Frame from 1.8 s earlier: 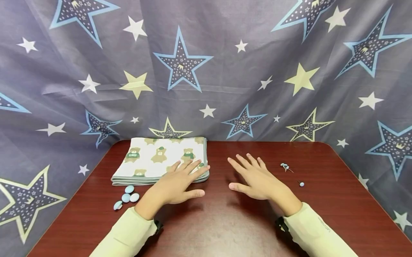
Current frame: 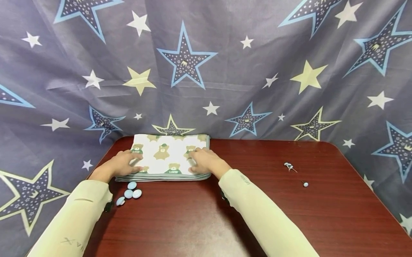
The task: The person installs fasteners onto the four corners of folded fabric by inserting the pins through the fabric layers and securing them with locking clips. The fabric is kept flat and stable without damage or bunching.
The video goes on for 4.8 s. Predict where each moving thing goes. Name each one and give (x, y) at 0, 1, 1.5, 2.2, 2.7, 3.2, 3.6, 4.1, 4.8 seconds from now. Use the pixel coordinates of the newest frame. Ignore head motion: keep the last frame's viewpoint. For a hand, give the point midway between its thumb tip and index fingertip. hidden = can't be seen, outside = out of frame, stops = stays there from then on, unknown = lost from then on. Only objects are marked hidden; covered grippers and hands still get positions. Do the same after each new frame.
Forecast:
folded bear-print cloth: (165, 157) (175, 158) (189, 160) (207, 164) (212, 166) (215, 171) (217, 176) (219, 180) (220, 180)
left hand: (139, 163) (151, 165) (165, 169) (181, 172) (186, 175) (188, 180) (189, 186) (189, 192) (195, 191)
right hand: (183, 161) (194, 168) (211, 171) (230, 174) (237, 177) (240, 182) (244, 188) (246, 195) (248, 194)

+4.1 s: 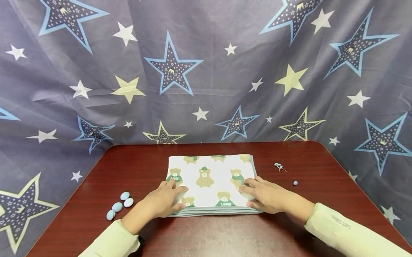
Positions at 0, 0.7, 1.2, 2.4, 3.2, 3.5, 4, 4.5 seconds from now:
left hand: (182, 197) (188, 196) (203, 194) (224, 205) (226, 182) (213, 170) (214, 167) (215, 165)
right hand: (237, 196) (240, 195) (257, 189) (289, 185) (283, 182) (271, 177) (237, 171) (226, 172)

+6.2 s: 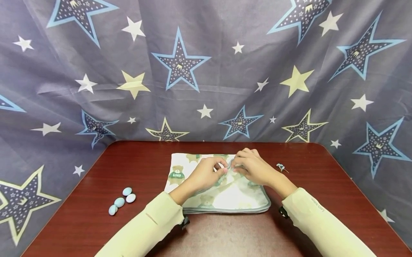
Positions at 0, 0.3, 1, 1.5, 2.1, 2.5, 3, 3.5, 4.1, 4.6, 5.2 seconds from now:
left hand: (223, 168) (223, 169) (221, 167) (220, 166) (223, 168) (221, 168) (216, 170) (168, 181) (128, 189) (125, 198) (129, 195)
right hand: (227, 170) (228, 167) (227, 167) (230, 167) (226, 161) (227, 164) (229, 168) (230, 169) stops

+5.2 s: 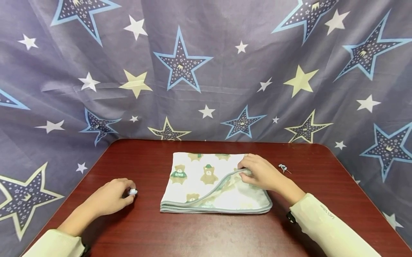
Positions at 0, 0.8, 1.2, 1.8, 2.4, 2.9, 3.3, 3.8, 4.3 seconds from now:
round light-blue locking cap: (133, 192) (151, 176) (174, 169) (206, 164) (220, 156) (228, 157) stops
left hand: (131, 193) (153, 177) (173, 168) (202, 162) (217, 154) (224, 154) (223, 153) (223, 155) (223, 158)
right hand: (234, 171) (232, 171) (231, 170) (229, 169) (227, 171) (226, 170) (226, 168) stops

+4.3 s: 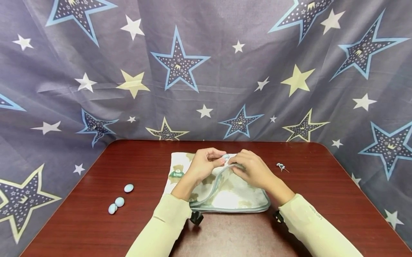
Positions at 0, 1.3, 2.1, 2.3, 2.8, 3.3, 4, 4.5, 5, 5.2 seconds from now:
left hand: (221, 157) (221, 156) (211, 162) (209, 155) (194, 154) (190, 161) (203, 167) (219, 190) (230, 208) (227, 202)
right hand: (224, 165) (224, 164) (223, 157) (228, 152) (257, 154) (271, 161) (270, 164) (268, 161) (266, 161) (265, 162)

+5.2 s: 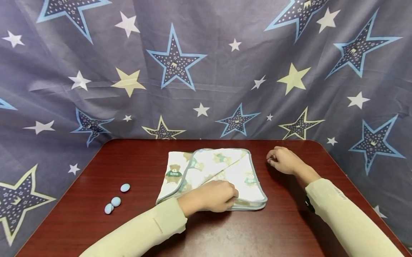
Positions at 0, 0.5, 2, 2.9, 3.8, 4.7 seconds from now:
small blue-headed pin: hidden (261, 159) (235, 158) (231, 164) hidden hidden
left hand: (225, 200) (229, 185) (214, 159) (218, 156) stops
right hand: (262, 160) (253, 161) (227, 158) (223, 161) (224, 154) (226, 161)

